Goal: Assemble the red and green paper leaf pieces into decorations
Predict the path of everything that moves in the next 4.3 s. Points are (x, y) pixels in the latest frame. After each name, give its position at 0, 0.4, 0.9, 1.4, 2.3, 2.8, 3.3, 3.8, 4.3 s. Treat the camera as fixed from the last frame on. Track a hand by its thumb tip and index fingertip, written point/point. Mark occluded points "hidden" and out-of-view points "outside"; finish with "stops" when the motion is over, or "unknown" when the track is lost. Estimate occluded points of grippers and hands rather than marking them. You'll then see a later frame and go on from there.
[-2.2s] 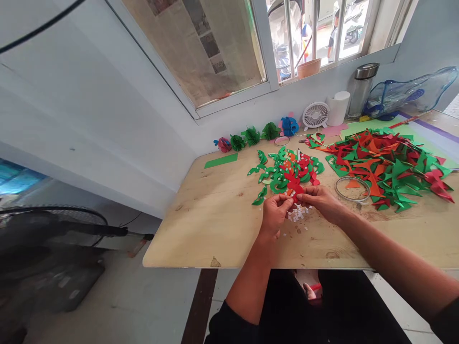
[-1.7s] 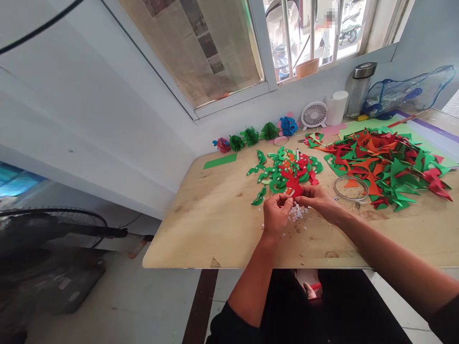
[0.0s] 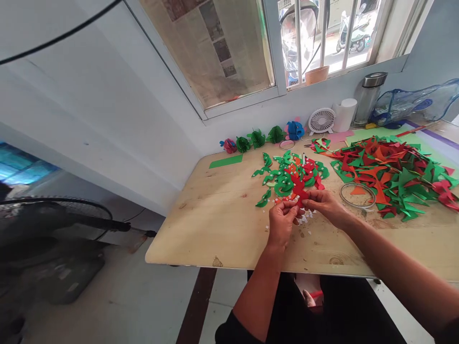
red paper leaf assembly: (300, 194) (299, 192) (299, 192) (299, 193) (299, 193) (305, 189) (304, 190) (302, 191) (313, 187)
left hand: (301, 205)/(298, 207) (301, 207)/(298, 209) (302, 208)/(301, 211) (301, 208)/(299, 210) (296, 208)/(297, 211) (262, 202)/(264, 201) (286, 213)/(283, 210) (277, 206)/(279, 210) (284, 205)/(278, 210)
right hand: (302, 202)/(302, 205) (302, 203)/(302, 208) (302, 203)/(302, 208) (301, 204)/(301, 208) (301, 204)/(300, 209) (305, 196)/(305, 202) (304, 197)/(305, 202) (304, 198)/(305, 202) (315, 197)/(312, 198)

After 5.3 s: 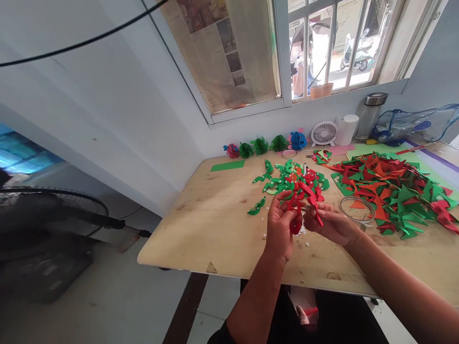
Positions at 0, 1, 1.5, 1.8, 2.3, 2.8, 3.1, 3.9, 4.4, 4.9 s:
red paper leaf assembly: (313, 203) (316, 203) (317, 204) (304, 210) (301, 206) (307, 201) (306, 202) (297, 214) (298, 210) (303, 200)
red paper leaf piece with white dots: (295, 212) (298, 210) (298, 212) (288, 213) (280, 215) (292, 226) (278, 213) (263, 220) stops
green paper leaf piece with white dots: (257, 206) (257, 206) (257, 206) (257, 206) (257, 206) (257, 206) (257, 206) (260, 206) (258, 203) (296, 202)
left hand: (300, 210)/(291, 194) (317, 210)/(312, 208) (316, 211)/(315, 212) (301, 210)/(300, 213) (292, 216)/(289, 208) (290, 234)/(289, 222) (277, 224)/(279, 218) (256, 212)/(257, 209) (258, 199)/(253, 201) (294, 201)/(289, 202)
right hand: (317, 212)/(316, 216) (317, 216)/(312, 220) (316, 218)/(309, 219) (307, 219)/(303, 222) (304, 209)/(305, 214) (308, 203)/(308, 206) (307, 203)/(306, 207) (296, 216)/(300, 223) (298, 211)/(302, 219) (302, 205)/(302, 214)

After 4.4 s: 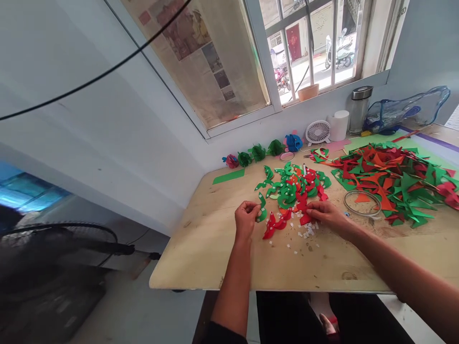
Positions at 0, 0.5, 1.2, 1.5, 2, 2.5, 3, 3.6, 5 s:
red paper leaf assembly: (303, 210) (307, 200) (303, 202) (302, 203) hidden hidden hidden hidden (297, 201)
green paper leaf piece with white dots: (262, 208) (299, 203) stops
left hand: (262, 205)/(257, 207) (298, 202)/(293, 203) (296, 202)/(294, 206) (297, 202)/(295, 206) (297, 202)/(294, 206) (297, 202)/(294, 205) (297, 201)/(294, 205) (297, 201)/(294, 206) (299, 202)/(298, 202)
right hand: (303, 212)/(309, 219) (306, 205)/(308, 214) (302, 209)/(301, 217) stops

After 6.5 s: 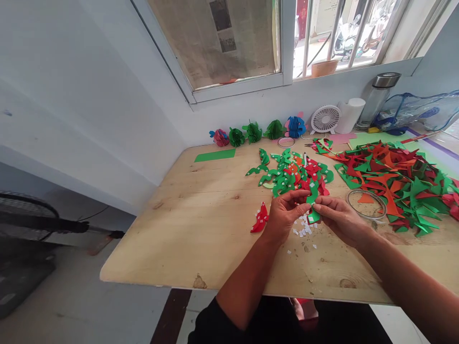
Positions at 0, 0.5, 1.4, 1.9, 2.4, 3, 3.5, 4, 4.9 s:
green paper leaf piece with white dots: (313, 203) (312, 204) (310, 205) (307, 206) (304, 205) (306, 201) (306, 204) (307, 204) (314, 214)
left hand: (314, 207)/(311, 196) (313, 208)/(310, 197) (307, 202)/(304, 202) (304, 202)/(303, 206) (302, 200)/(300, 203) (303, 201)/(302, 199) (303, 201)/(302, 199) (304, 202)/(304, 199) (314, 210)/(312, 211)
right hand: (313, 207)/(313, 212) (312, 206)/(313, 212) (309, 207)/(311, 217) (307, 208)/(310, 219) (306, 209)/(304, 216) (318, 201)/(311, 192) (319, 202)/(312, 203) (319, 198)/(315, 191) (318, 198)/(314, 203)

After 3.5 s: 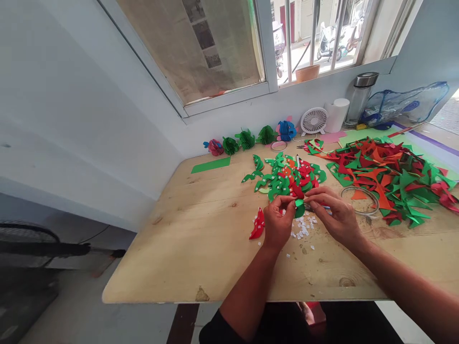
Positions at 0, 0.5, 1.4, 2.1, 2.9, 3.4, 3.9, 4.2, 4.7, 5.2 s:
green paper leaf piece with white dots: (300, 205) (301, 205) (309, 215) (312, 218) (312, 218) (309, 212) (300, 208) stops
left hand: (297, 203)/(296, 201) (298, 204)/(298, 201) (308, 211)/(306, 212) (312, 214)/(310, 216) (312, 214)/(309, 216) (308, 209)/(306, 210) (297, 202)/(295, 204) (297, 202)/(296, 204) (294, 200)/(292, 202) (298, 203)/(297, 204)
right hand: (311, 203)/(304, 205) (311, 199)/(307, 193) (310, 199)/(308, 204) (310, 200)/(310, 205) (310, 198)/(307, 204) (314, 193)/(309, 202) (301, 207)/(302, 211) (302, 207)/(303, 212) (301, 208)/(299, 205) (303, 209)/(305, 212)

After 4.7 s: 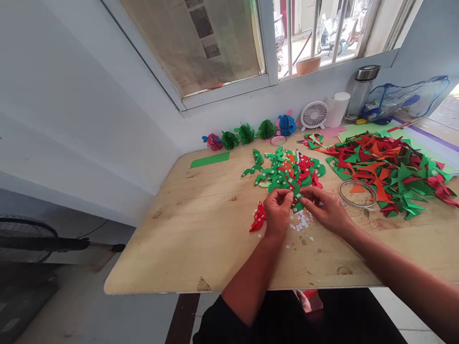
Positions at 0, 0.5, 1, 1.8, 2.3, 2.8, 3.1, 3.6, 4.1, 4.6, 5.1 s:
green paper leaf piece with white dots: (298, 200) (301, 200) (300, 199) (312, 186) (313, 186) (313, 186) (312, 186) (310, 186) (310, 187) (309, 188) (303, 193)
left hand: (294, 193)/(292, 195) (298, 195)/(297, 197) (298, 192)/(295, 195) (313, 205)/(311, 195) (311, 205)/(310, 197) (310, 205)/(311, 196) (307, 203)/(307, 192) (312, 204)/(307, 196) (312, 205)/(310, 198) (309, 201)/(305, 198) (299, 192)/(296, 190)
right hand: (300, 201)/(299, 198) (302, 202)/(305, 204) (302, 198)/(303, 200) (314, 188)/(315, 189) (315, 192)/(314, 191) (316, 189)/(316, 189) (314, 188)/(313, 189) (312, 189)/(312, 191) (313, 190)/(312, 189) (310, 191)/(310, 191) (304, 196)/(306, 200)

